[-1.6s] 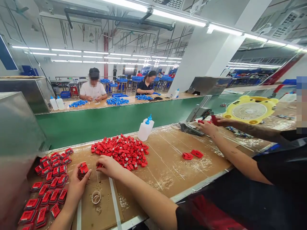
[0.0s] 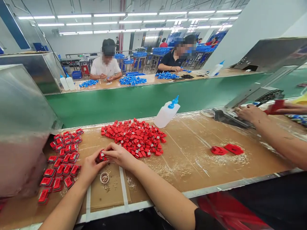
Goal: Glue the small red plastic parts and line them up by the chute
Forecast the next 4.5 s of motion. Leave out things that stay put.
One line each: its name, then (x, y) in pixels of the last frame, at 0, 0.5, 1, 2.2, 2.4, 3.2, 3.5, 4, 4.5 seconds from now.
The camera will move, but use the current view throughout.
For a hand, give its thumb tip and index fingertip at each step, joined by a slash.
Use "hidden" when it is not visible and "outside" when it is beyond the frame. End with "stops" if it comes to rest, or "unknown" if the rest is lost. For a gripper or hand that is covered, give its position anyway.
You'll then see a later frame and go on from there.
red plastic housing with dark trim: (101, 157) (99, 156) (107, 148) (160, 165) (195, 158) (205, 151) stops
red plastic housing with dark trim: hidden hidden hidden hidden (78, 133) (97, 151) (101, 151) (102, 154) (103, 154)
left hand: (107, 161)/(105, 149) (105, 158)/(104, 150) (112, 153)/(111, 146) (94, 139)/(91, 134) (83, 133)/(79, 133) (104, 154)/(99, 145) (107, 156)/(102, 145) (109, 159)/(106, 148) (108, 159)/(105, 148)
right hand: (106, 157)/(101, 154) (105, 160)/(100, 157) (106, 165)/(103, 142) (158, 170)/(159, 159) (188, 157)/(192, 153) (107, 175)/(117, 172) (110, 174)/(117, 173) (112, 149)/(119, 154) (112, 150)/(119, 154)

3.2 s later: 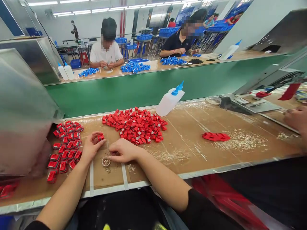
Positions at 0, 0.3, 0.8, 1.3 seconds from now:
left hand: (105, 140)/(101, 132) (108, 142)/(104, 133) (110, 145)/(107, 135) (110, 145)/(107, 135)
right hand: (108, 159)/(117, 156) (111, 158)/(118, 157) (113, 135)/(120, 140) (113, 136)/(120, 140)

